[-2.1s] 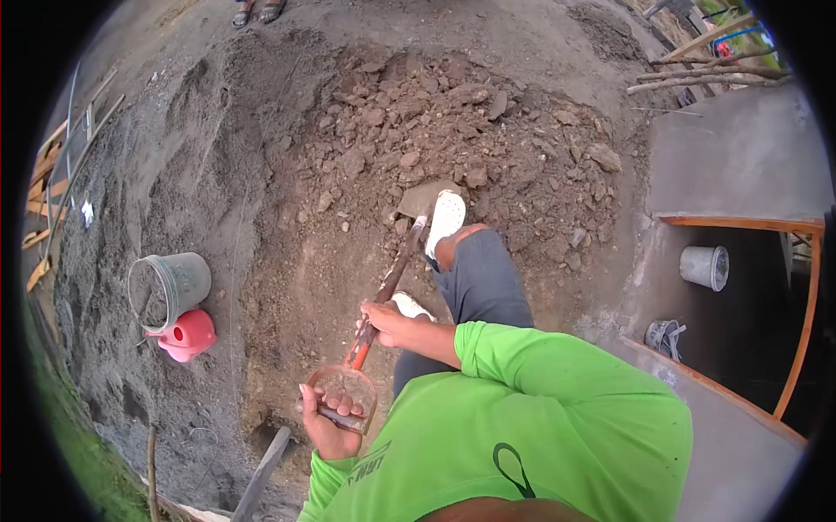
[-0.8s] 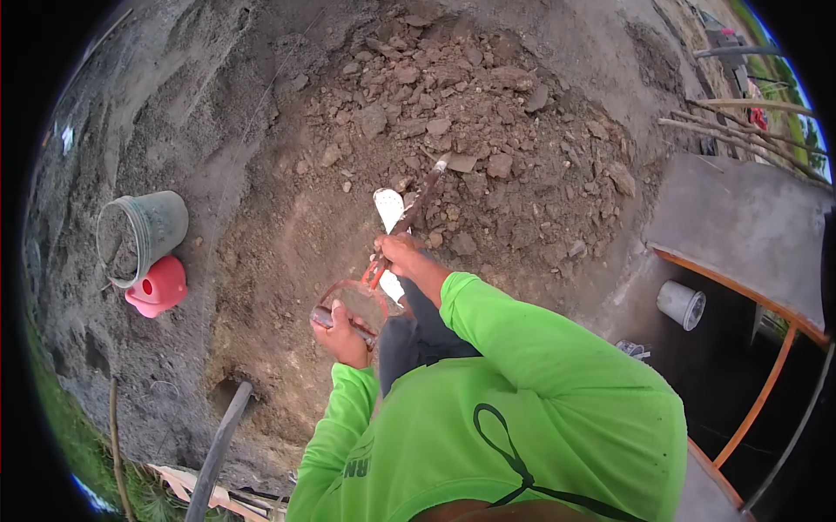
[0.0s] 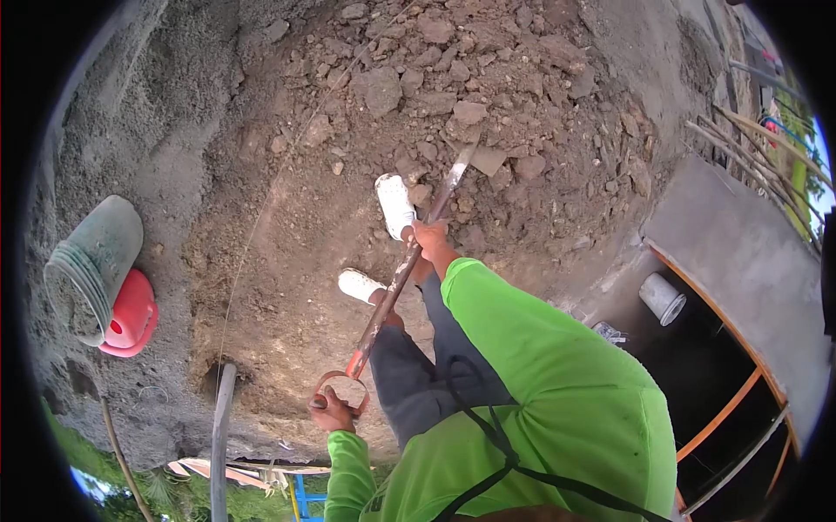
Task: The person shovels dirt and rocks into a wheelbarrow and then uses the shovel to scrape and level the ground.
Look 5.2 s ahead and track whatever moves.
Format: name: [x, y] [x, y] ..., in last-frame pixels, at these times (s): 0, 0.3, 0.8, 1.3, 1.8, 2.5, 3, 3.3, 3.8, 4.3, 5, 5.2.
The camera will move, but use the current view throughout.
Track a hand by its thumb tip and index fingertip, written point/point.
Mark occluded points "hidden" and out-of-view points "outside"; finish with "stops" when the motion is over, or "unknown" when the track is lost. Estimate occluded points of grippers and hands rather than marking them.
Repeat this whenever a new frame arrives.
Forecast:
shovel with orange D-handle: [410, 261] [384, 251] [452, 236] [813, 186] [356, 345] [283, 237] [300, 257] [326, 287] hidden [307, 322] [314, 257] [319, 252]
left hand: [327, 387]/[325, 391] [291, 351]/[295, 357] unknown
right hand: [412, 220]/[416, 225] [401, 206]/[402, 212] unknown

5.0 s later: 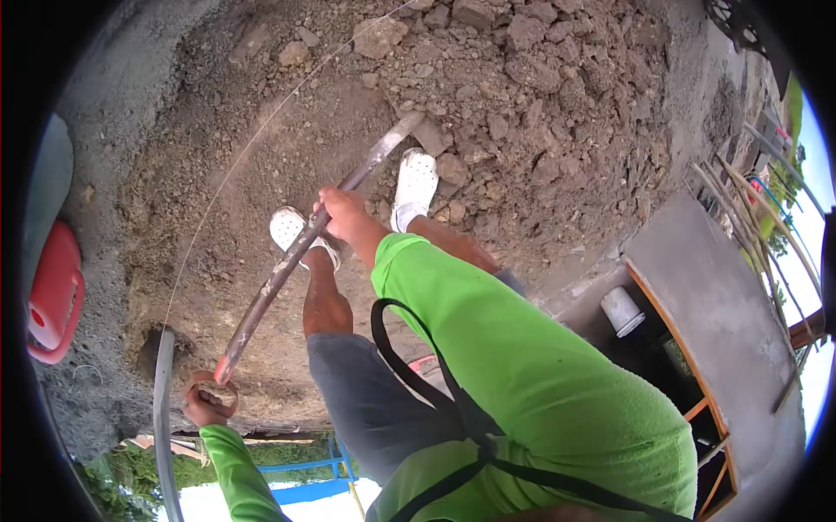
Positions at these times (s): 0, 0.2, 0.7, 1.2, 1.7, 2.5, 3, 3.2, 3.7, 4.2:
shovel with orange D-handle: [313, 230] [327, 226] [343, 307] [819, 330] [539, 373] [320, 131] [342, 157] [342, 223] [697, 220] hidden
left hand: [190, 389]/[202, 389] [210, 395]/[219, 387] [262, 494]/[274, 488] outside outside [190, 343]/[197, 345] [213, 396]/[224, 399] [233, 472]/[245, 468] [335, 517]/[350, 512] unknown
right hand: [314, 190]/[314, 194] [343, 171]/[343, 175] [337, 256]/[341, 260] unknown

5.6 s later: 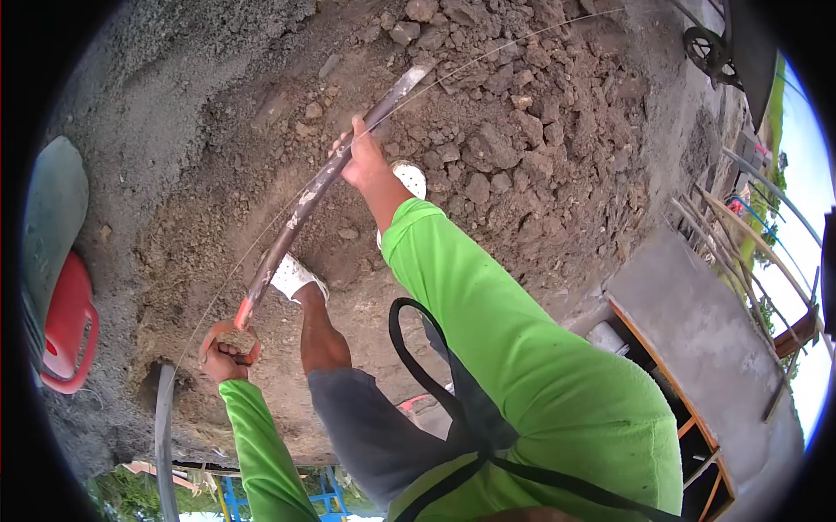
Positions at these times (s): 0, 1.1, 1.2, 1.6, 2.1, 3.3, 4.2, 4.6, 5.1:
shovel with orange D-handle: [327, 176] [771, 277] hidden [586, 415] [259, 335] [461, 348] [394, 421] [235, 360] [431, 136]
left hand: [212, 340]/[222, 348] outside outside outside [183, 496]/[193, 495] outside/[350, 521] outside outside [250, 308]/[260, 300]
right hand: [371, 116]/[349, 131] [780, 179]/[773, 184] unknown

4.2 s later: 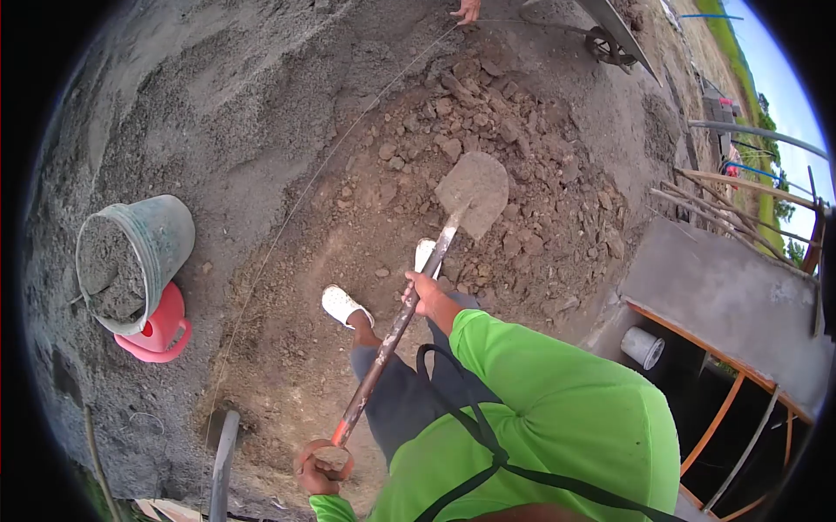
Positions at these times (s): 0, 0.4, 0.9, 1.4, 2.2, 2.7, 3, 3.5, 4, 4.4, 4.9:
shovel with orange D-handle: [405, 313] [313, 322] [411, 189] [408, 239] [627, 122] [374, 291] [325, 263] [414, 165] [405, 220] [430, 255] [624, 104]
left hand: [312, 457]/[321, 448] [255, 461]/[267, 458] [326, 281]/[332, 277] [320, 362]/[327, 364] [503, 275]/[498, 272] [297, 454]/[307, 448] [266, 407]/[274, 401] [342, 249]/[344, 250] [332, 348]/[334, 351] [354, 410]/[367, 413] [526, 287]/[521, 290]
right hand: [407, 274]/[410, 277] [305, 303]/[308, 306] [417, 163]/[417, 164] [411, 210]/[411, 212] [617, 71]/[618, 79] [368, 268]/[368, 271] [321, 246]/[322, 249] [421, 143]/[421, 144] [405, 193]/[406, 196] [424, 228]/[427, 231] [603, 56]/[605, 60]

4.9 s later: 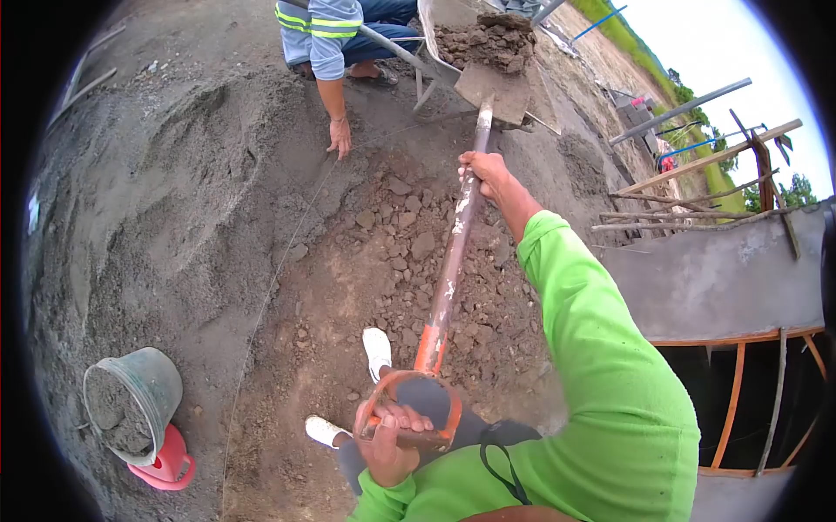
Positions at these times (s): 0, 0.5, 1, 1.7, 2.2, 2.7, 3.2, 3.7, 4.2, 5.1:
shovel with orange D-handle: [461, 227] [312, 430] [354, 344] [351, 354] [424, 297] [396, 298] [294, 286] [352, 273] [351, 251] [358, 276]
left hand: [382, 422]/[384, 423] outside [282, 426]/[295, 433] [284, 446]/[294, 453] [310, 486]/[338, 483] [254, 445]/[279, 448] [225, 400]/[244, 406] [338, 398]/[330, 406] [349, 349]/[334, 350] [273, 332]/[280, 342]
right hand: [458, 165]/[461, 168] [304, 417]/[306, 419] [350, 330]/[352, 331] [353, 329]/[354, 331] [422, 256]/[424, 260] [410, 260]/[412, 264] [298, 268]/[298, 269] [348, 258]/[352, 262] [351, 227]/[356, 231] [365, 261]/[364, 262]

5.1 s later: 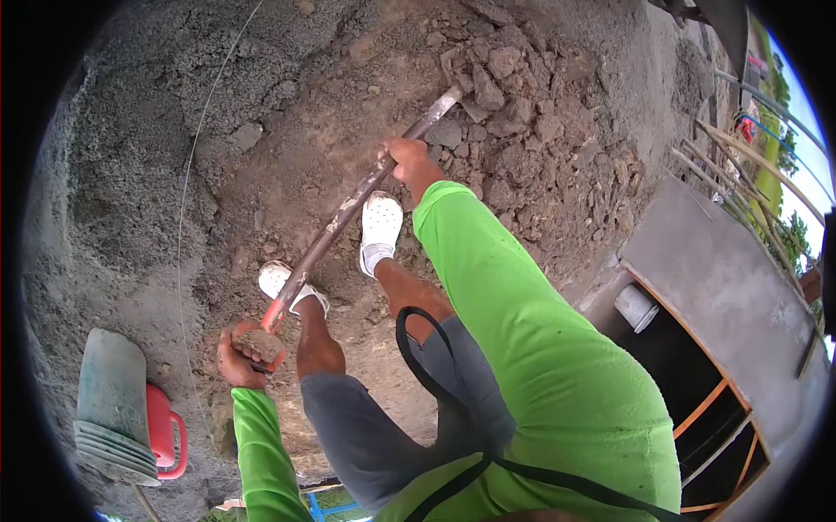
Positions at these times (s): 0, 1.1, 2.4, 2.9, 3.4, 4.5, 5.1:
shovel with orange D-handle: [363, 192] [605, 450] [414, 186] [405, 241] [423, 393] [235, 340] [393, 265]
left hand: [218, 335]/[234, 349] outside [235, 303]/[251, 320] [230, 405]/[252, 418] outside [144, 518]/[166, 521] [230, 370]/[244, 384]
right hand: [381, 144]/[378, 146] [628, 288]/[619, 291] [435, 137]/[435, 137] [422, 188]/[423, 192] [425, 326]/[434, 327] [224, 313]/[226, 314] [417, 219]/[416, 220]

